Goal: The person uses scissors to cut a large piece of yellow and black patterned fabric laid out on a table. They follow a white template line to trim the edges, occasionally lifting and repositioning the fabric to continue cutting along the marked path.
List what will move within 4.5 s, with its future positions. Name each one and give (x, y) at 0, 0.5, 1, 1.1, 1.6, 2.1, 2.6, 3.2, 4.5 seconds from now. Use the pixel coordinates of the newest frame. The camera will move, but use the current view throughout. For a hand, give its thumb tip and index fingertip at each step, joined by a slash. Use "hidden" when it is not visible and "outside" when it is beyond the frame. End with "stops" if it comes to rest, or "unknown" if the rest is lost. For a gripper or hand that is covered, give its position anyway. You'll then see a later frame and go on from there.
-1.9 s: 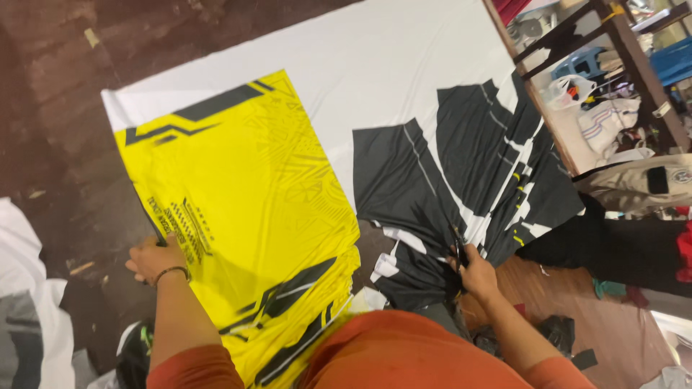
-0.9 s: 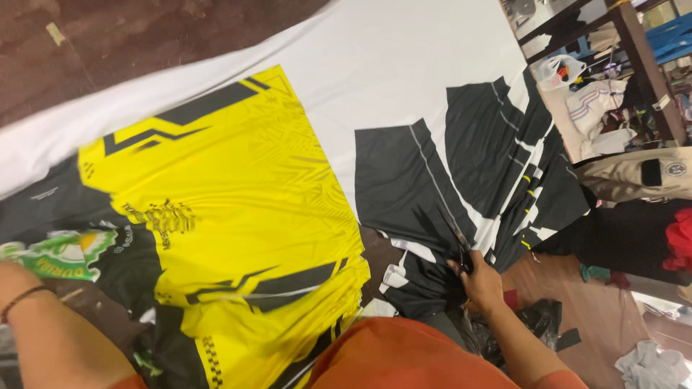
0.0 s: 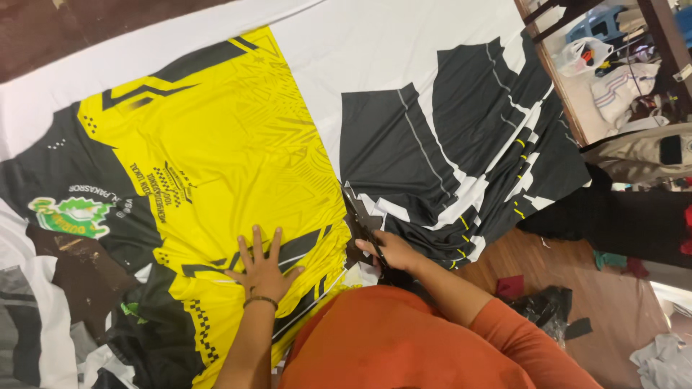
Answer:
black scissors: (365, 229) (357, 218) (350, 204) (348, 202) (348, 201) (346, 189) (336, 168) (327, 150) (311, 109)
yellow and black jersey fabric: (200, 200) (200, 199) (200, 198) (199, 197) (199, 195) (198, 194) (198, 193) (200, 188) (201, 181)
right hand: (357, 249)/(371, 258) (348, 238)/(362, 248) (339, 224)/(356, 236) (338, 223)/(354, 235) (337, 223)/(353, 233) (336, 208)/(344, 215) (327, 187)/(335, 198) (315, 165)/(325, 178) (299, 122)/(314, 137)

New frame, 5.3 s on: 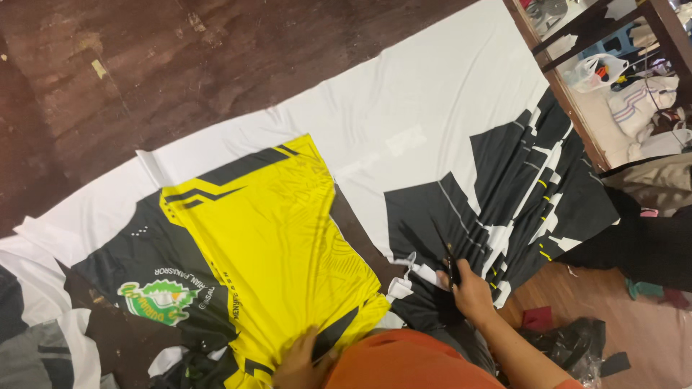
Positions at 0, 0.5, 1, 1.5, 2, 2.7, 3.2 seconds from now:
black scissors: (451, 261) (392, 261) (353, 212) (342, 200) (334, 186) (322, 164) (303, 136)
left hand: (337, 358)/(315, 330) (258, 302)/(213, 278) (261, 303)/(215, 277) (262, 302)/(215, 277) (263, 301)/(215, 276) (264, 300)/(217, 276) (270, 306)/(223, 282)
right hand: (441, 279)/(452, 276) (377, 272)/(397, 279) (346, 233)/(359, 237) (336, 221)/(349, 227) (327, 205)/(340, 212) (312, 181)/(329, 193) (295, 152)/(314, 163)

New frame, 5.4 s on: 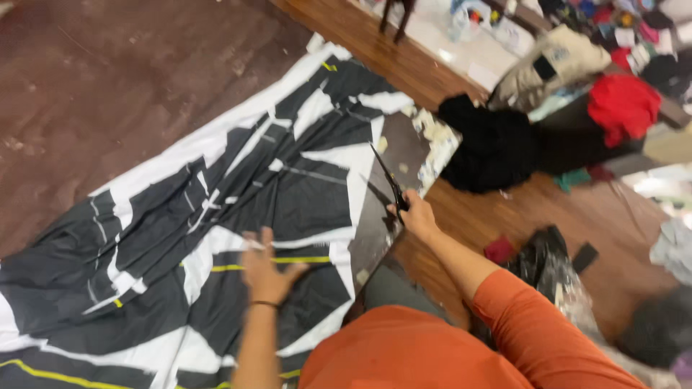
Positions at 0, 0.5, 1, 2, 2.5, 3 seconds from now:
black scissors: (394, 188) (432, 146) (371, 82) (447, 180) (366, 201) (351, 118)
black and white printed fabric: (211, 238) (211, 222) (211, 207) (322, 108) (284, 117) (256, 184)
right hand: (389, 211)/(403, 205) (430, 169)/(440, 166) (360, 100)/(378, 102) (449, 193)/(436, 175) (384, 213)/(376, 206) (375, 139)/(368, 124)

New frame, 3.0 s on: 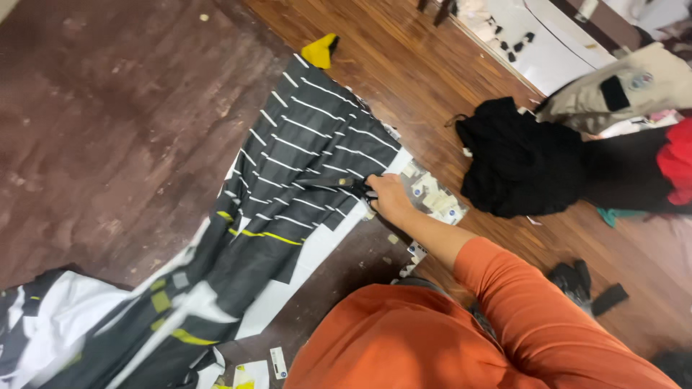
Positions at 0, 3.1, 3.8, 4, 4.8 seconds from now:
black scissors: (344, 185) outside (276, 171) (276, 270) (289, 355)
yellow and black jersey fabric: hidden (3, 220) (216, 200) (228, 202) (203, 272)
right hand: (368, 212)/(361, 194) outside (292, 191)/(292, 175) (284, 285)/(287, 270) (274, 374)/(284, 373)

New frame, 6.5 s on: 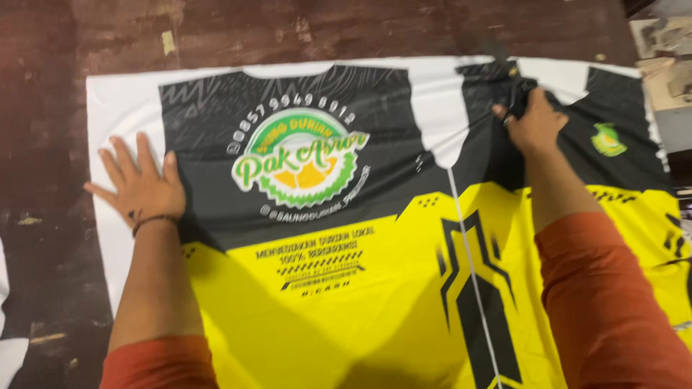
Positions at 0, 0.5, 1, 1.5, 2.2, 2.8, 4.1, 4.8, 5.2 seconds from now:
black scissors: (516, 93) (526, 181) (530, 366) outside outside outside outside outside outside
yellow and black jersey fabric: (400, 221) (415, 206) (430, 230) stops
left hand: (170, 160)/(141, 141) (152, 208)/(124, 182) outside outside outside outside outside outside outside
right hand: (493, 108)/(527, 101) (501, 203)/(519, 212) outside outside outside outside outside outside outside

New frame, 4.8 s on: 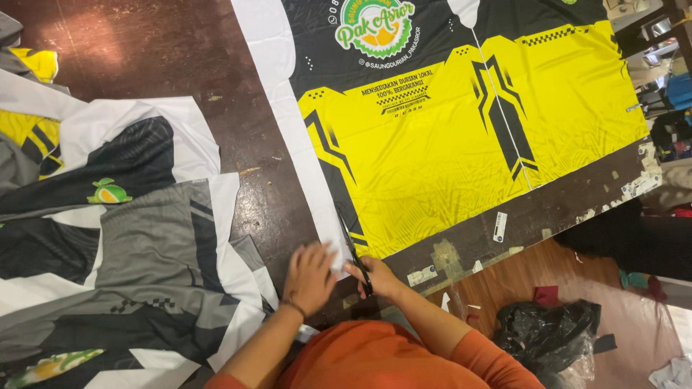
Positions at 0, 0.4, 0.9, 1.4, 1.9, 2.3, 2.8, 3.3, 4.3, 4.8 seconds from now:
black scissors: (356, 257) (354, 243) (346, 222) (339, 199) (331, 180) (326, 168) (319, 150) (313, 134) (342, 149) (430, 253)
yellow and black jersey fabric: (454, 108) (454, 108) (454, 108) (454, 108) (454, 108) (454, 108) (454, 108) (454, 108) (454, 108) (455, 131)
left hand: (340, 279)/(338, 259) (330, 231)/(316, 195) (329, 228)/(314, 192) (328, 229)/(314, 193) (328, 227)/(314, 192) (328, 227)/(313, 192) (328, 226)/(313, 192) (327, 226)/(312, 191) (325, 218)/(313, 188) (310, 271)/(313, 260)
right hand: (345, 272)/(355, 281) (341, 255)/(355, 269) (336, 238)/(350, 252) (326, 209)/(339, 225) (320, 195)/(333, 210) (313, 178)/(327, 195) (304, 155)/(318, 176) (297, 138)/(313, 159) (338, 174)/(353, 174) (433, 279)/(441, 270)

